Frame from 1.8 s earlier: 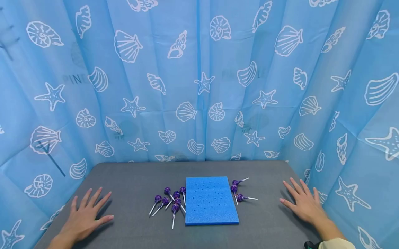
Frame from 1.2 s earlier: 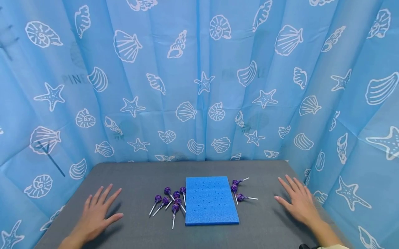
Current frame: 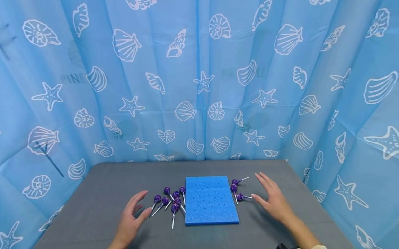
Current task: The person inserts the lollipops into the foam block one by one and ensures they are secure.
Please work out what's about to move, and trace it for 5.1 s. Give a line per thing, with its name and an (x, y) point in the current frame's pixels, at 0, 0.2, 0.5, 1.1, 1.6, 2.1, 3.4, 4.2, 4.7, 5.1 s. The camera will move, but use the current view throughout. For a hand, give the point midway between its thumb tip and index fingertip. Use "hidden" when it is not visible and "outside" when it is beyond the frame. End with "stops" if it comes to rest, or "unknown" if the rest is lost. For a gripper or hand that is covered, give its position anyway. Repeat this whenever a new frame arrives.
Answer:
purple lollipop with white stick: (241, 197) (241, 197) (241, 197) (241, 197) (241, 197) (241, 197) (234, 185) (224, 169) (222, 170) (221, 171)
left hand: (154, 198) (160, 200) (171, 202) (190, 200) (191, 203) (191, 208) (194, 216) stops
right hand: (257, 185) (254, 186) (251, 187) (246, 191) (247, 194) (244, 196) (238, 186) (229, 169) (227, 169) (226, 171)

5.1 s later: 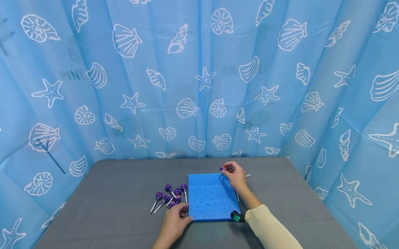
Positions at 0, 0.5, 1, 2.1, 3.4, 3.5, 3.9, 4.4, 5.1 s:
purple lollipop with white stick: hidden hidden hidden hidden (239, 180) (239, 180) (241, 178) (240, 172) (233, 164)
right hand: (227, 168) (227, 170) (229, 168) (241, 174) (242, 179) (242, 180) (245, 177) (243, 172) (236, 163)

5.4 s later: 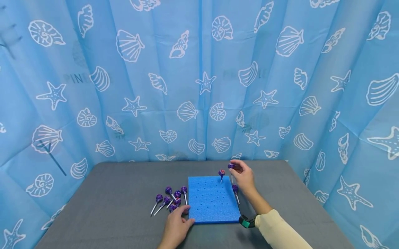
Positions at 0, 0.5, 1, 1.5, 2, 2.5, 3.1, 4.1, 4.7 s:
purple lollipop with white stick: (231, 167) (229, 172) (228, 174) (227, 176) stops
right hand: (234, 166) (233, 170) (232, 174) (231, 176) (229, 178) (230, 177) (235, 176) (239, 184) (238, 185)

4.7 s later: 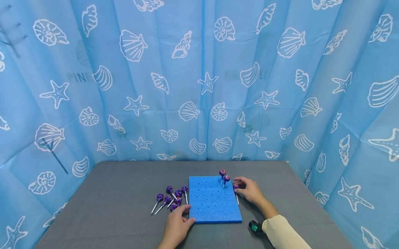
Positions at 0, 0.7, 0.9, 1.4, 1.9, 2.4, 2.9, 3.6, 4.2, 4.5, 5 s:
purple lollipop with white stick: (236, 187) (237, 181) (238, 179) (237, 179) (233, 182) (231, 184) (229, 185) (227, 187) (226, 187) (226, 188) (229, 188)

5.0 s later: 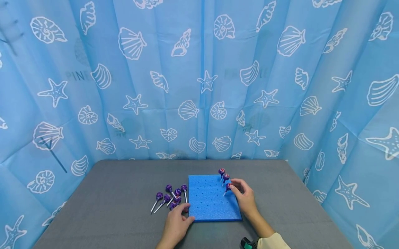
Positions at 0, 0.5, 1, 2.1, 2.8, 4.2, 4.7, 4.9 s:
left hand: (196, 212) (197, 212) (196, 212) (196, 212) (196, 212) (189, 187) stops
right hand: (235, 184) (230, 186) (225, 186) (229, 186) (236, 190) (235, 196) stops

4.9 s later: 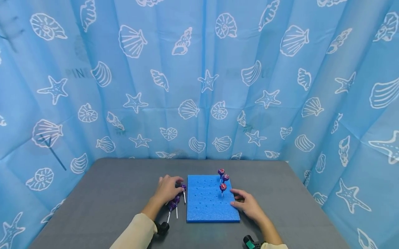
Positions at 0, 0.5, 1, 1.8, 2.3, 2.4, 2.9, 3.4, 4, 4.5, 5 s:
purple lollipop with white stick: (183, 187) (183, 186) (183, 182) (183, 171) (187, 170) (188, 170) (194, 171) (198, 172) stops
left hand: (188, 185) (189, 185) (188, 181) (189, 170) (192, 171) (193, 171) (200, 171) (203, 173) (203, 173) (201, 174) (194, 178)

